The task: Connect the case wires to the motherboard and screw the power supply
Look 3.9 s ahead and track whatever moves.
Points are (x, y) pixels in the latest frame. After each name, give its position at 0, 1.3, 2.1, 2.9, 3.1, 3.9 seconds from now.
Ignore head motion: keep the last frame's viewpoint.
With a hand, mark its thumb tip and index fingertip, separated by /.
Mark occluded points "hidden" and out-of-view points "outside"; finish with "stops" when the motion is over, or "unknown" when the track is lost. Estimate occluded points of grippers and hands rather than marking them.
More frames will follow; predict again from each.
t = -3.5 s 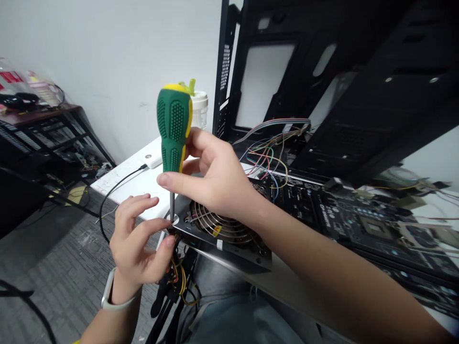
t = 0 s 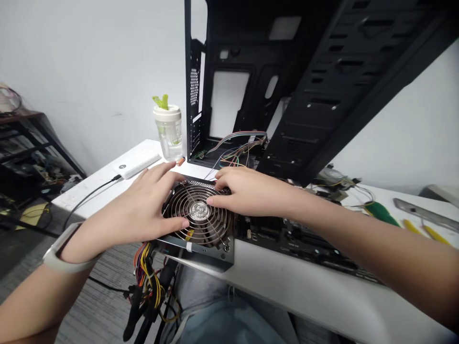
left hand: (189, 221)/(184, 182) (193, 218)/(179, 172) (188, 178)/(184, 164) (193, 179)/(186, 168) (190, 174)/(182, 163) (166, 198)/(160, 197)
right hand: (207, 199)/(217, 200) (217, 182)/(220, 187) (214, 185)/(215, 187) (216, 184)/(217, 186) (214, 181)/(216, 183) (189, 179)/(191, 183)

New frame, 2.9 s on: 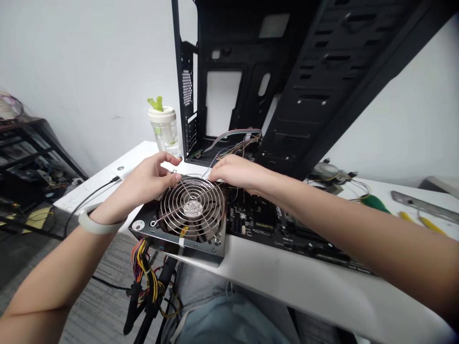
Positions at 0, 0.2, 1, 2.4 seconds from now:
black power supply with cables: (184, 220) (184, 220) (184, 220) (151, 188)
round wire fan grille: (192, 207) (192, 207) (190, 209) (154, 177)
left hand: (186, 178)/(179, 168) (183, 173)/(175, 163) (158, 197)/(154, 196) (145, 196)/(108, 170)
right hand: (209, 182)/(210, 185) (207, 179)/(209, 181) (183, 179)/(185, 182) (151, 232)/(185, 190)

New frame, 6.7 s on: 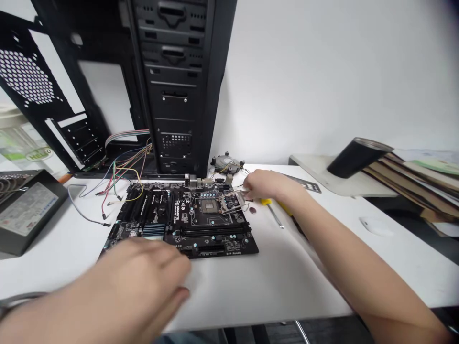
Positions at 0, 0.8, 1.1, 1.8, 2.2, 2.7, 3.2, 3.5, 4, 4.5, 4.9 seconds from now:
square silver CPU chip: hidden (245, 166) (223, 181) (212, 205) stops
right hand: (248, 198)/(251, 198) (243, 173)/(245, 173) (224, 180)/(221, 180) (213, 201)/(209, 202) (212, 201)/(209, 202) (213, 201)/(209, 202) (211, 202)/(207, 202) (211, 203)/(205, 204) (209, 209)/(206, 208) (210, 208)/(206, 207) (231, 186)/(229, 187)

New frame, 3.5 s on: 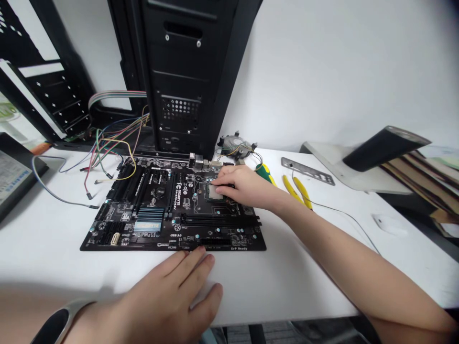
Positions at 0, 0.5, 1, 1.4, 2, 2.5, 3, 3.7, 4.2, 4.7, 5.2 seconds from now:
metal CPU socket cover with lever: (241, 191) (241, 191) (241, 191) (241, 191) (238, 185) (219, 189) (217, 192) (215, 192) (213, 192) (208, 192) (206, 192)
left hand: (210, 312)/(217, 285) (209, 322)/(217, 286) (208, 320)/(217, 287) (208, 325)/(217, 288) (207, 325)/(217, 286) (207, 322)/(216, 286) (203, 331)/(216, 287) (206, 327)/(217, 286) (205, 317)/(217, 289) (202, 331)/(218, 290) (201, 329)/(218, 290)
right hand: (216, 188)/(209, 189) (214, 195)/(210, 194) (215, 194)/(210, 192) (242, 171)/(239, 171) (233, 173)/(235, 181) (215, 198)/(204, 183) (234, 180)/(231, 180) (238, 191)/(231, 188) (228, 202)/(220, 202) (208, 224)/(203, 211) (203, 224)/(200, 217)

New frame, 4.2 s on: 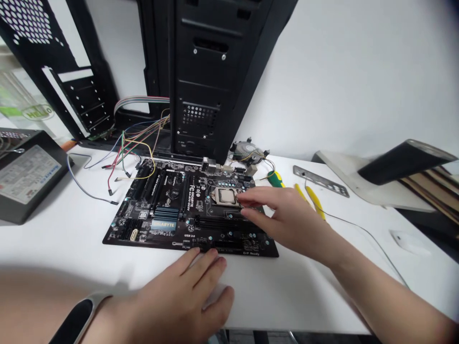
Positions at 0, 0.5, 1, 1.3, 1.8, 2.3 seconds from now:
left hand: (216, 318)/(228, 292) (213, 332)/(229, 293) (212, 329)/(229, 293) (213, 331)/(228, 293) (210, 337)/(228, 292) (213, 322)/(229, 290)
right hand: (242, 206)/(234, 206) (222, 227)/(216, 214) (216, 226)/(212, 219) (213, 227)/(211, 216) (212, 240)/(209, 208) (224, 221)/(215, 205)

